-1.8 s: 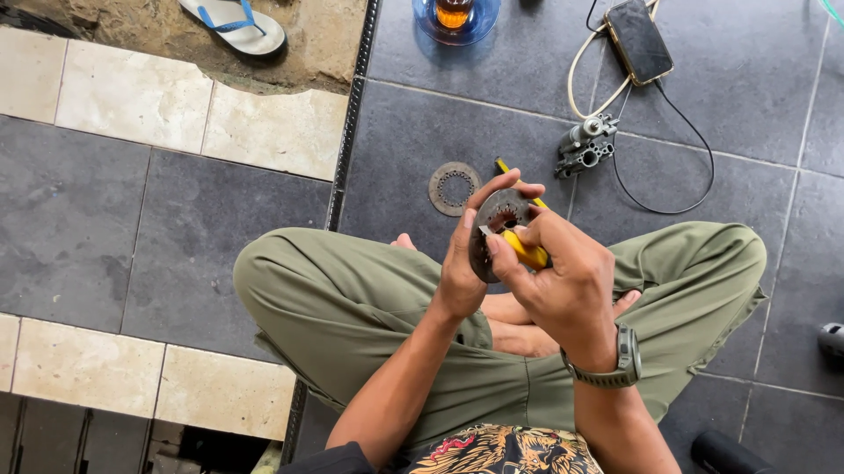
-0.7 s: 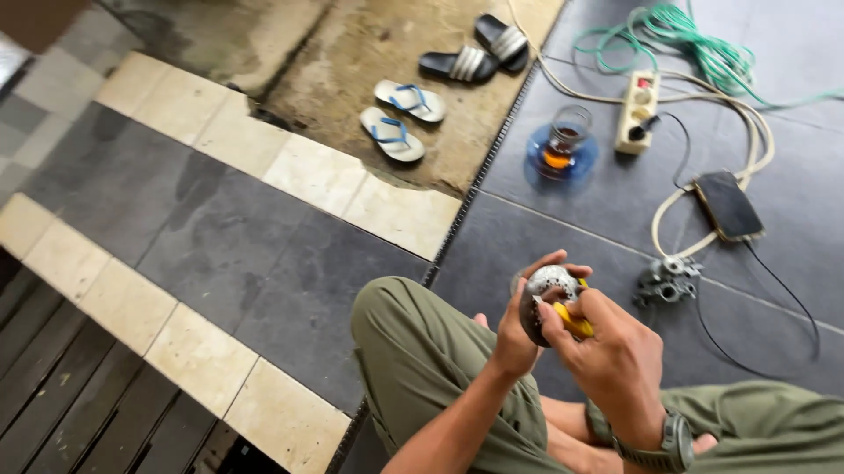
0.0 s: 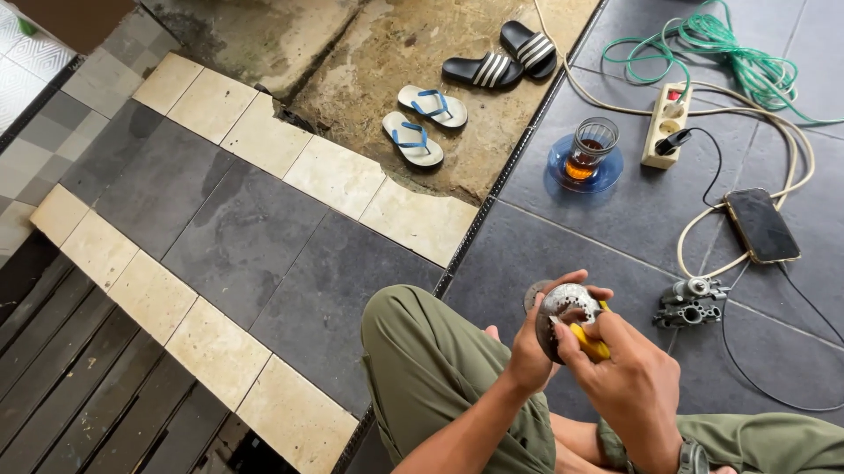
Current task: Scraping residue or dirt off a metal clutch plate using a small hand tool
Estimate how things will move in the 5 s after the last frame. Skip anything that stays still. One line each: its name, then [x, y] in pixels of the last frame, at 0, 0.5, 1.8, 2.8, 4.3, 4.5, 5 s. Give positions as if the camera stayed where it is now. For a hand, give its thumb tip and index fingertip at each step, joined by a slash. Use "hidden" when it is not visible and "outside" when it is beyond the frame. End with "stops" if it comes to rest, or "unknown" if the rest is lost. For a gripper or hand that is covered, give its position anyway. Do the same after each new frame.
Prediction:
toothed metal clutch plate: [568, 320] [571, 320] [602, 297] [620, 294] stops
yellow and black utility knife: [595, 346] [598, 345] [625, 321] [646, 306] [644, 320] [647, 317] [651, 318]
left hand: [546, 298]/[582, 276] [547, 292]/[590, 273] [574, 274]/[623, 253] [590, 264]/[637, 247] [590, 268]/[636, 246] [591, 269]/[639, 247] [599, 272]/[645, 249]
right hand: [564, 332]/[593, 348] [570, 336]/[595, 344] [596, 302]/[622, 314] [616, 288]/[643, 302] [614, 301]/[639, 315] [616, 293]/[641, 309] [619, 293]/[647, 307]

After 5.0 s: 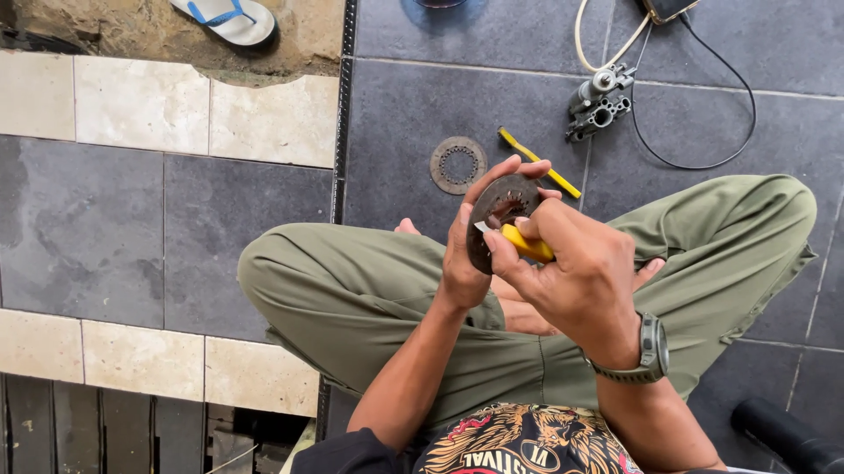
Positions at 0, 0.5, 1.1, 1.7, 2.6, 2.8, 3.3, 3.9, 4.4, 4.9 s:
yellow and black utility knife: [534, 248] [544, 233] [574, 212] [530, 232] [533, 232] [533, 232] [531, 237] [541, 226] [535, 230] [540, 233]
left hand: [470, 207]/[515, 158] [475, 208]/[517, 158] [454, 209]/[508, 150] [453, 204]/[509, 153] [454, 207]/[510, 155] [454, 207]/[508, 154] [454, 207]/[506, 154] [455, 206]/[506, 150] [453, 206]/[504, 148] [459, 210]/[504, 150]
right hand: [493, 230]/[529, 233] [498, 219]/[534, 224] [549, 208]/[579, 182] [506, 227]/[514, 215] [509, 225]/[518, 217] [509, 224]/[517, 218] [510, 227]/[519, 217] [514, 222]/[521, 217] [512, 213]/[518, 212] [510, 216]/[518, 221]

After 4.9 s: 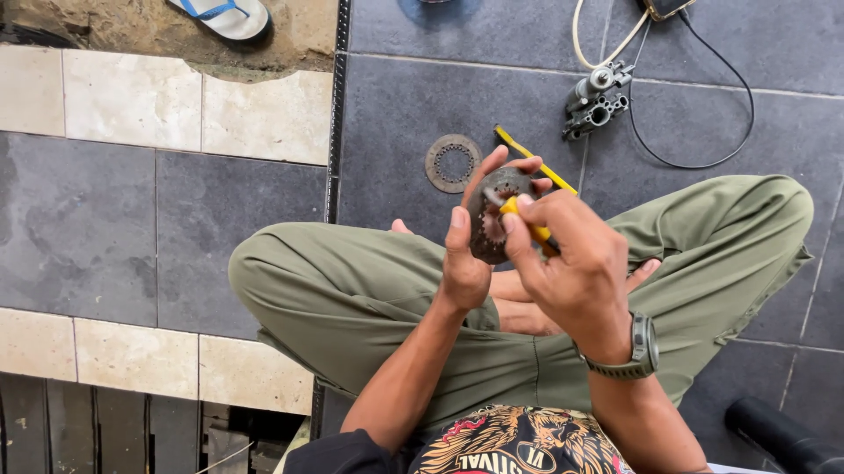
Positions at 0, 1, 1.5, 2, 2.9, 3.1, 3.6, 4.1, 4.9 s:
yellow and black utility knife: [538, 232] [530, 238] [522, 245] [528, 242] [529, 244] [532, 240] stops
right hand: [507, 214]/[516, 220] [504, 217]/[512, 221] [493, 224]/[501, 228] [500, 222]/[508, 226] [500, 223]/[507, 228] [503, 222]/[510, 226] stops

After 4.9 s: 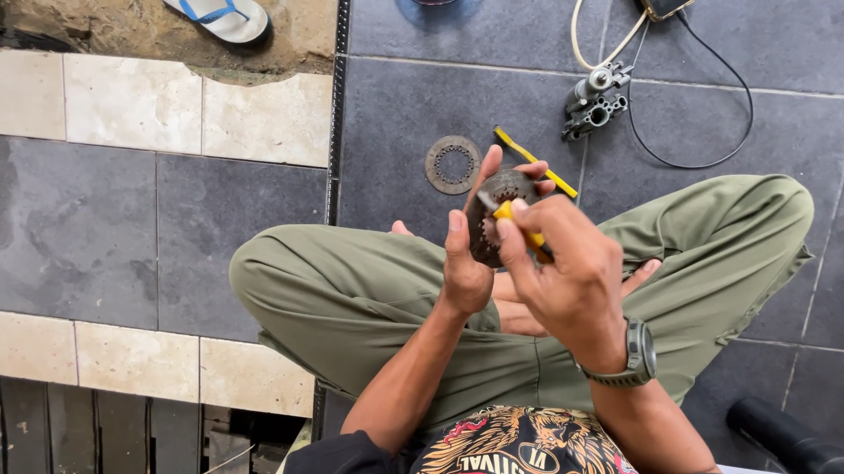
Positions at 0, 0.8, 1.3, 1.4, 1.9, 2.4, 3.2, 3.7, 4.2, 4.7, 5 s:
toothed metal clutch plate: [502, 217] [505, 221] [487, 211] [487, 211] [491, 201] [419, 183] [434, 188] [442, 191] [471, 197] [490, 206] [488, 204]
yellow and black utility knife: [533, 236] [579, 214] hidden hidden hidden [570, 162] [564, 163] [568, 156] stops
yellow-handled brush: [535, 161] [535, 161] [535, 161] [535, 161] [535, 161] [535, 161] [535, 161] [530, 161] [585, 145] [564, 160] [536, 157]
left hand: [451, 212]/[492, 148] [449, 218]/[497, 150] [432, 210]/[457, 150] [436, 211]/[461, 150] [453, 191]/[482, 138] [352, 187]/[412, 121] [383, 187]/[427, 124] [391, 189]/[435, 127] [425, 188]/[470, 135] [452, 207]/[493, 146] [449, 206]/[490, 147]
right hand: [504, 218]/[511, 218] [555, 196]/[559, 187] [541, 205]/[536, 197] [526, 211]/[524, 209] [530, 188]/[531, 182] [565, 170]/[576, 138] [555, 170]/[559, 156] [537, 171]/[540, 165] [575, 189]/[580, 173] [532, 212]/[537, 193] [533, 214]/[538, 202]

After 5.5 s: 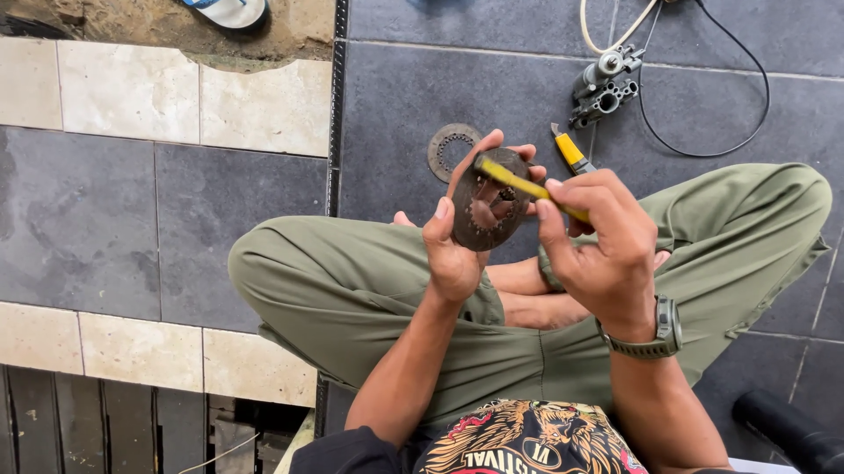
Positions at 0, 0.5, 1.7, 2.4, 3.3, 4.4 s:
yellow-handled brush: [535, 190] [528, 202] [525, 205] [517, 209] [515, 211] [532, 201]
right hand: [539, 213]/[547, 199] [537, 220]/[541, 204] [540, 217]/[545, 203] [534, 219]/[539, 203] [527, 229]/[533, 212] [534, 229]/[540, 211]

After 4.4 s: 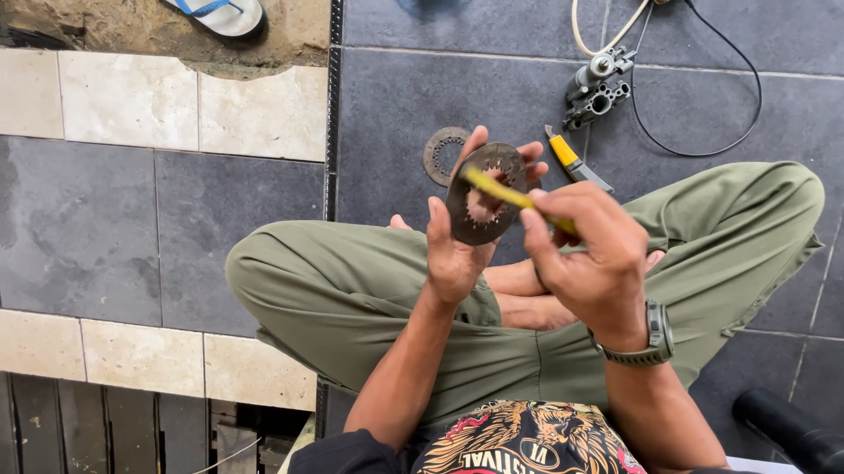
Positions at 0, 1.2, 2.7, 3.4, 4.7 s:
toothed metal clutch plate: [487, 194] [486, 198] [484, 195] [504, 194] [451, 196]
yellow-handled brush: [522, 200] [519, 201] [513, 207] [582, 176] [522, 229]
left hand: [450, 198]/[488, 128] [438, 202]/[491, 134] [446, 203]/[485, 135] [554, 231]/[459, 137] [379, 198]/[448, 129]
right hand: [526, 228]/[532, 209] [526, 222]/[533, 204] [526, 219]/[532, 203] [575, 190]/[563, 187] [527, 237]/[526, 219]

